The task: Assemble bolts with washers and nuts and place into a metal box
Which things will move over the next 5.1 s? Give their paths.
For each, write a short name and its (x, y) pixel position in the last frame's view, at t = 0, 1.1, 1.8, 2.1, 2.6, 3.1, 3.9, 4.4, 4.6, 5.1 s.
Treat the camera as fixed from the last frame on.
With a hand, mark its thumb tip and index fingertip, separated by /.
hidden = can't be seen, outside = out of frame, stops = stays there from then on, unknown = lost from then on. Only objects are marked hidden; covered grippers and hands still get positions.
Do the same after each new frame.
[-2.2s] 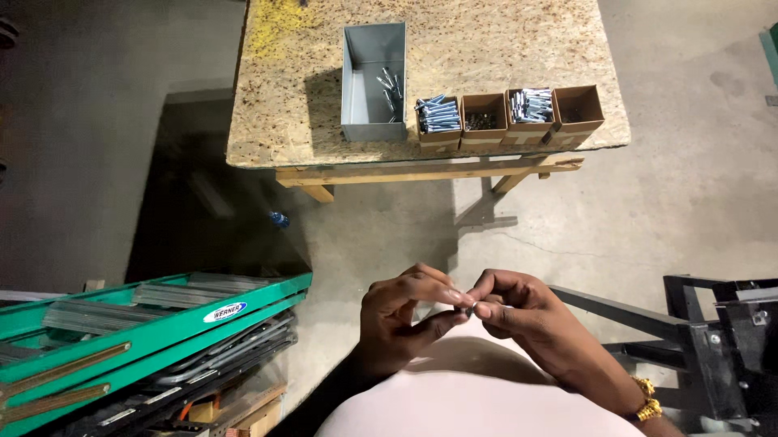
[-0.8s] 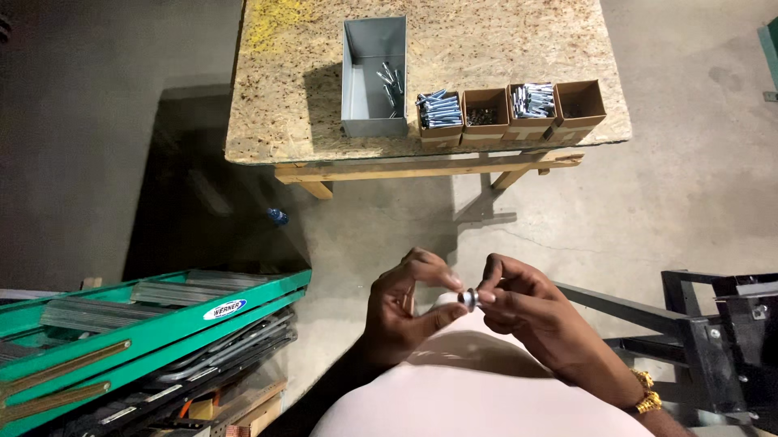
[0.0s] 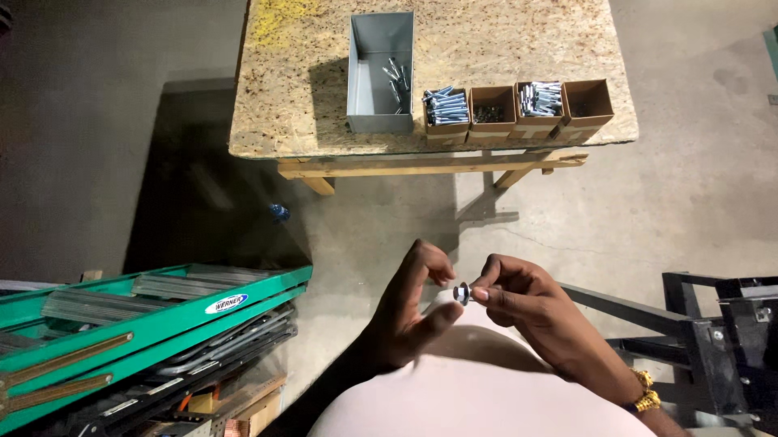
silver anchor bolt with washer and nut: (468, 294) (481, 285) (484, 294) (485, 292) (489, 296) (490, 297) (488, 294) (495, 300) (495, 299) (491, 295)
left hand: (452, 303)/(454, 284) (446, 299)/(453, 287) (448, 290)/(442, 308) (451, 297)/(446, 306) (451, 292)/(447, 307) (463, 309)/(459, 295) (460, 297)/(455, 295) (462, 293)/(458, 300) (462, 293)/(457, 305) (461, 303)/(460, 296)
right hand: (476, 293)/(488, 303) (476, 284)/(486, 292) (469, 303)/(471, 294) (472, 301)/(470, 289) (471, 311)/(470, 296) (484, 303)/(479, 289) (483, 302)/(476, 286) (483, 315)/(480, 301) (483, 309)/(480, 294) (487, 300)/(480, 290)

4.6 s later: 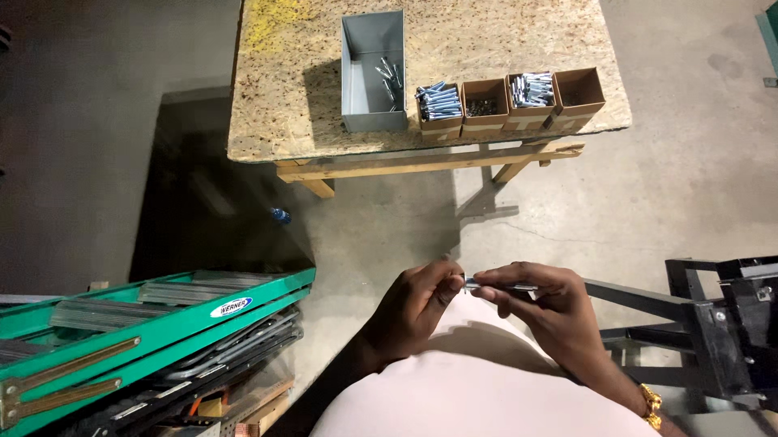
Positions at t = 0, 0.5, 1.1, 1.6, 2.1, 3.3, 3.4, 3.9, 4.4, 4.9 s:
silver anchor bolt with washer and nut: (492, 285) (489, 281) (480, 279) (478, 269) (467, 273) (530, 224) (522, 200) (382, 119) hidden hidden
left hand: (459, 280)/(456, 293) (459, 291)/(458, 284) (442, 287)/(447, 281) (442, 278)/(446, 268) (436, 285)/(442, 261) (511, 229)/(516, 218) (503, 210)/(507, 200) (386, 131)/(384, 132) (372, 115)/(371, 114) (437, 102)/(431, 97)
right hand: (482, 296)/(478, 282) (485, 287)/(478, 278) (478, 285)/(463, 272) (476, 277)/(462, 263) (465, 285)/(468, 264) (539, 237)/(536, 218) (555, 223)/(552, 205) (588, 186)/(583, 181) (573, 165)/(568, 170) (568, 152)/(565, 157)

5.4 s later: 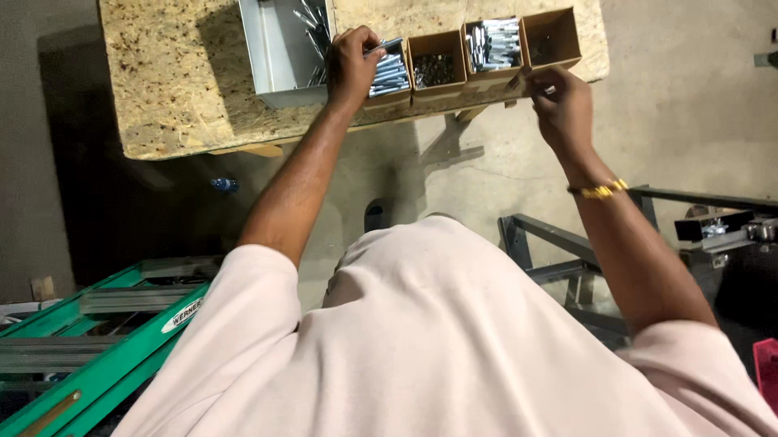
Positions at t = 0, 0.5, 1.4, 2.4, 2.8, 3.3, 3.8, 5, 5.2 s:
bluish threaded bolt: (385, 45) (374, 164) (375, 211) (458, 304) (412, 321) (490, 290) (550, 267) (727, 284) (718, 279)
silver metal sleeve: hidden hidden (543, 68) (503, 248) (440, 272) (501, 271) (553, 269) hidden hidden
left hand: (385, 53)/(378, 50) (370, 171)/(364, 163) (371, 219)/(367, 212) (461, 315)/(453, 304) (432, 348)/(403, 326) (472, 327)/(462, 325) (493, 250)/(478, 234) (524, 38)/(529, 42) (518, 45)/(520, 51)
right hand: (523, 84)/(524, 85) (506, 65)/(480, 57) (520, 54)/(517, 42) (521, 236)/(529, 197) (451, 266)/(454, 223) (436, 266)/(414, 241) (581, 236)/(536, 232) (731, 291)/(740, 295) (726, 287)/(731, 286)

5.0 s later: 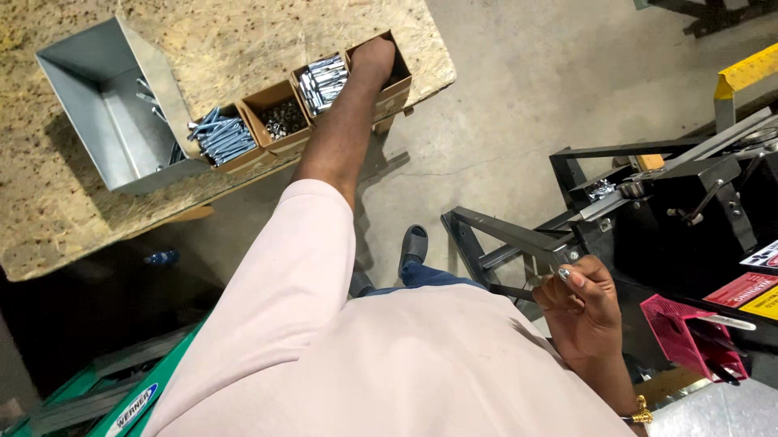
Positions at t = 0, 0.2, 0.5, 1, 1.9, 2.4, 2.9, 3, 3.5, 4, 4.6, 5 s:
bluish threaded bolt: (565, 273) (560, 269) (558, 270) (554, 281) (554, 282) (554, 278) (549, 268) (541, 264) (526, 256) (439, 269) (413, 263) (477, 271)
flat steel washer: hidden hidden hidden hidden hidden hidden (373, 95) (374, 93) (392, 150) (432, 277) (412, 263) (476, 271)
left hand: (386, 55)/(392, 58) (383, 63)/(389, 66) (380, 67)/(386, 71) (377, 78)/(378, 77) (377, 77)/(380, 82) (378, 81)/(384, 82) (369, 87)/(367, 83) (368, 97)/(366, 81) (389, 83)/(386, 97) (422, 303)/(423, 303) (318, 183)/(322, 182) (296, 89)/(304, 93)
right hand: (571, 278)/(576, 282) (568, 275)/(570, 274) (566, 276)/(565, 275) (562, 286)/(562, 288) (561, 286)/(563, 293) (562, 282)/(560, 284) (556, 271)/(556, 275) (547, 266)/(551, 273) (534, 257)/(537, 265) (451, 265)/(450, 264) (420, 265)/(403, 256) (485, 274)/(473, 263)

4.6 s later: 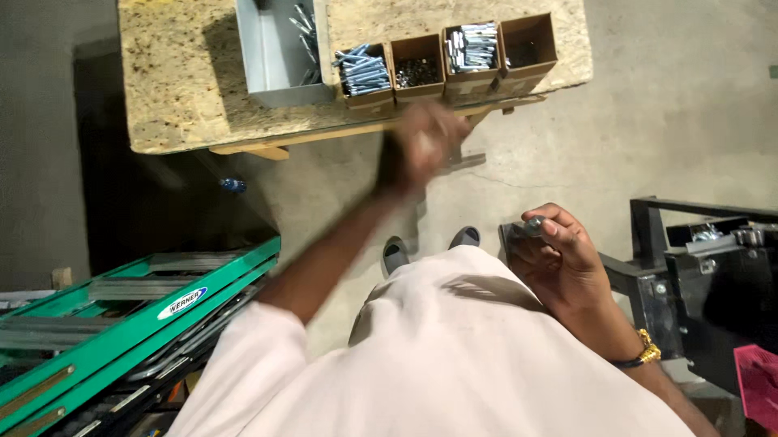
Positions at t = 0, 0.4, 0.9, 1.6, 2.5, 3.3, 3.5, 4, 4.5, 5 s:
bluish threaded bolt: (535, 225) (601, 249) (614, 249) (610, 255) (425, 289) (432, 321) (463, 332) (469, 371) (467, 398) (456, 423)
silver metal sleeve: hidden hidden hidden hidden (429, 288) (438, 321) (468, 332) hidden hidden hidden
flat steel washer: (534, 225) (600, 249) (612, 249) (609, 255) (405, 290) (411, 323) (442, 331) (467, 371) (466, 398) (455, 423)
dark hex nut: hidden hidden hidden hidden (376, 310) (379, 352) (411, 376) (452, 407) outside outside
left hand: (463, 127)/(465, 128) (425, 57)/(432, 62) (417, 67)/(425, 67) (428, 69)/(434, 61) (386, 323)/(372, 301) (381, 366)/(378, 354) (411, 386)/(411, 385) (464, 425)/(420, 380) outside/(418, 429) outside
right hand: (543, 227)/(524, 217) (611, 253)/(598, 241) (625, 254)/(614, 242) (621, 260)/(611, 248) (406, 302)/(410, 289) (410, 330)/(418, 324) (441, 343)/(449, 332) (477, 377)/(474, 367) (474, 402)/(474, 386) (465, 433)/(468, 410)

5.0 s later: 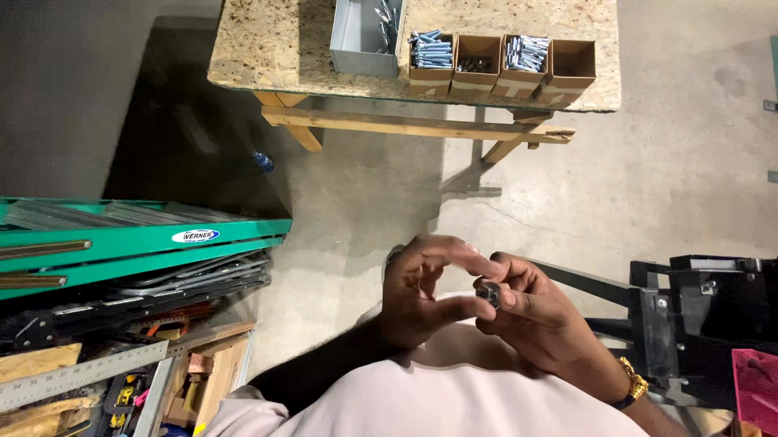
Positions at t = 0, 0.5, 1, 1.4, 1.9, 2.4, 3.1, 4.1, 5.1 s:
bluish threaded bolt: (491, 294) (495, 291) (495, 289) (493, 290) (492, 286) (502, 286) (492, 277) (500, 296) (530, 312)
flat steel washer: (490, 294) (495, 294) (495, 289) (493, 292) (492, 286) (503, 288) (492, 278) (501, 298) (530, 312)
dark hex nut: (485, 293) (492, 293) (490, 290) (490, 292) (489, 288) (500, 287) (489, 278) (499, 298) (533, 317)
left hand: (486, 319)/(469, 263) (482, 306)/(468, 258) (494, 312)/(465, 258) (480, 301)/(466, 263) (490, 308)/(468, 253) (498, 300)/(476, 261) (497, 302)/(465, 249) (497, 310)/(476, 275) (531, 338)/(511, 280)
right hand: (501, 295)/(502, 290) (508, 293)/(505, 291) (504, 290)/(506, 289) (504, 286)/(501, 288) (505, 289)/(505, 288) (511, 285)/(512, 288) (504, 279)/(505, 279) (511, 292)/(512, 295) (544, 313)/(551, 312)

